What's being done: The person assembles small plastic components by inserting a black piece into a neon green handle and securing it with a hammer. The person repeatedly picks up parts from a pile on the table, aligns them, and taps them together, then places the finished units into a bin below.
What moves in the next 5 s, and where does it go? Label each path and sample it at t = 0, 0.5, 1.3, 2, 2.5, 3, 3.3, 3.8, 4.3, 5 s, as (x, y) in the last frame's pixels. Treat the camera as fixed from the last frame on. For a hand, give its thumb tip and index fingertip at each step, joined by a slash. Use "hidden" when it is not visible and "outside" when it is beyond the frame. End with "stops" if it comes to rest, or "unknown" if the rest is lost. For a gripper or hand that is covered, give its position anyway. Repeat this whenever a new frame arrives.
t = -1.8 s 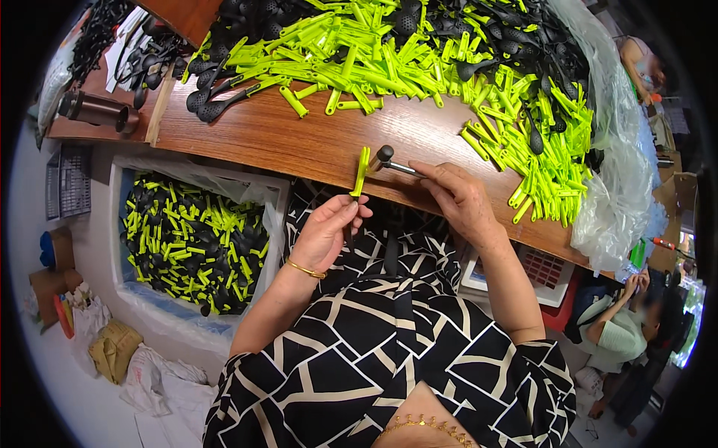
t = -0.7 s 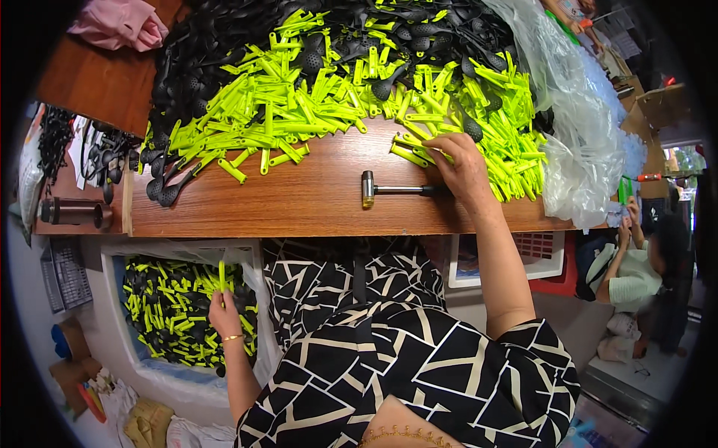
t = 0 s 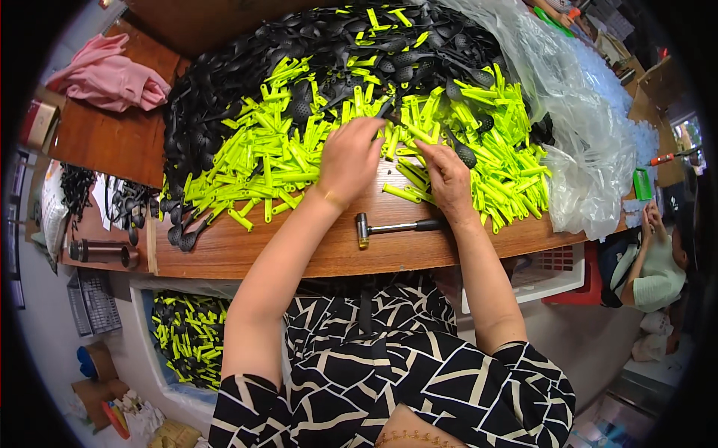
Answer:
black slotted spoon head: (381, 113) (368, 119) (357, 168) (355, 183) (348, 171) (345, 168) (346, 168) (363, 160) (373, 169) (372, 176)
neon green plastic handle: (422, 137) (423, 135) (388, 152) (386, 134) (363, 110) (357, 105) (357, 105) (383, 123) (394, 145) (399, 159)
left hand: (380, 140)/(382, 126) (368, 132)/(370, 110) (366, 171)/(372, 155) (372, 162)/(377, 156) (359, 143)/(362, 136) (353, 140)/(357, 132) (353, 140)/(356, 132) (372, 154)/(372, 143) (382, 166)/(383, 155) (388, 175)/(394, 169)
right hand: (427, 157)/(420, 141) (423, 141)/(420, 130) (391, 150)/(388, 139) (415, 126)/(407, 116) (429, 125)/(419, 118) (444, 121)/(441, 118) (412, 138)/(411, 127) (397, 153)/(385, 139) (400, 152)/(399, 142) (398, 168)/(391, 158)

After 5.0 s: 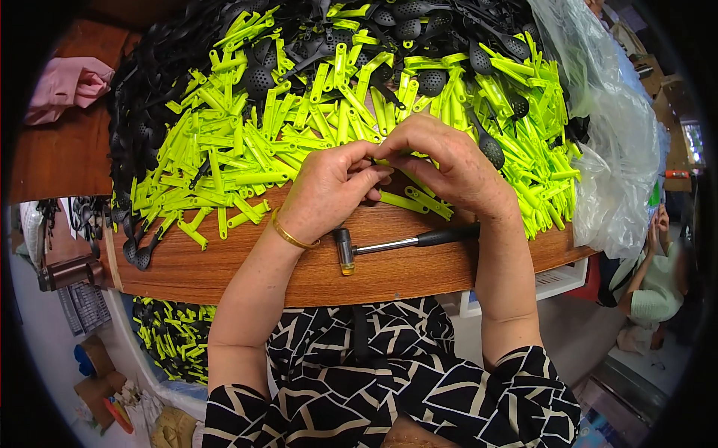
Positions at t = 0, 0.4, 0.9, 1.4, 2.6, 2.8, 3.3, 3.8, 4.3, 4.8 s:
small mallet with black grip: (407, 241) (407, 241) (407, 241) (399, 254) (375, 233) (378, 234) (408, 198) (392, 228) (403, 236) (403, 236)
black slotted spoon head: (359, 171) (351, 165) (350, 165) (289, 271) (282, 274) (283, 273) (283, 276) (306, 308) (313, 318) (308, 320)
neon green plastic handle: (398, 152) (400, 130) (403, 127) (319, 251) (319, 264) (320, 262) (318, 264) (329, 287) (336, 305) (328, 311)
left hand: (382, 171)/(389, 161) (374, 158)/(378, 149) (377, 154)/(375, 134) (301, 264)/(299, 247) (293, 279)/(291, 262) (293, 278)/(292, 260) (290, 280)/(285, 263) (309, 314)/(321, 298) (312, 330)/(325, 307) (306, 327)/(317, 312)
right hand: (397, 165)/(388, 152) (393, 137)/(396, 100) (390, 139)/(391, 117) (345, 255)/(328, 250) (372, 259)/(341, 255) (366, 259)/(338, 258) (401, 225)/(388, 211) (356, 283)/(328, 276) (339, 313)/(317, 308) (331, 319)/(321, 315)

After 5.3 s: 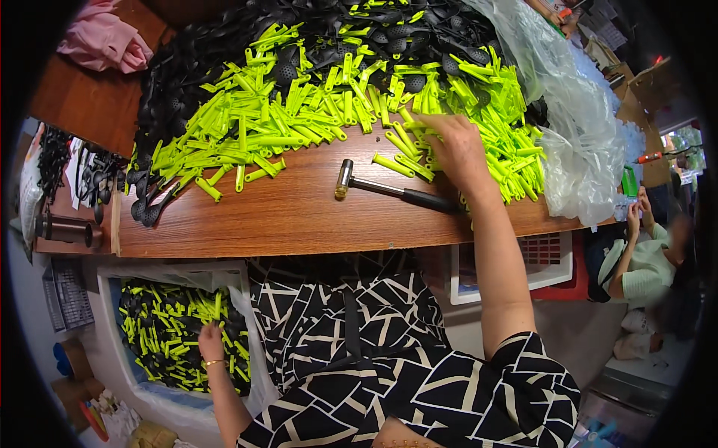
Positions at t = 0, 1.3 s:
left hand: (219, 326)/(214, 321) (298, 88)/(309, 81)
right hand: (427, 137)/(423, 121) (392, 141)/(390, 132)

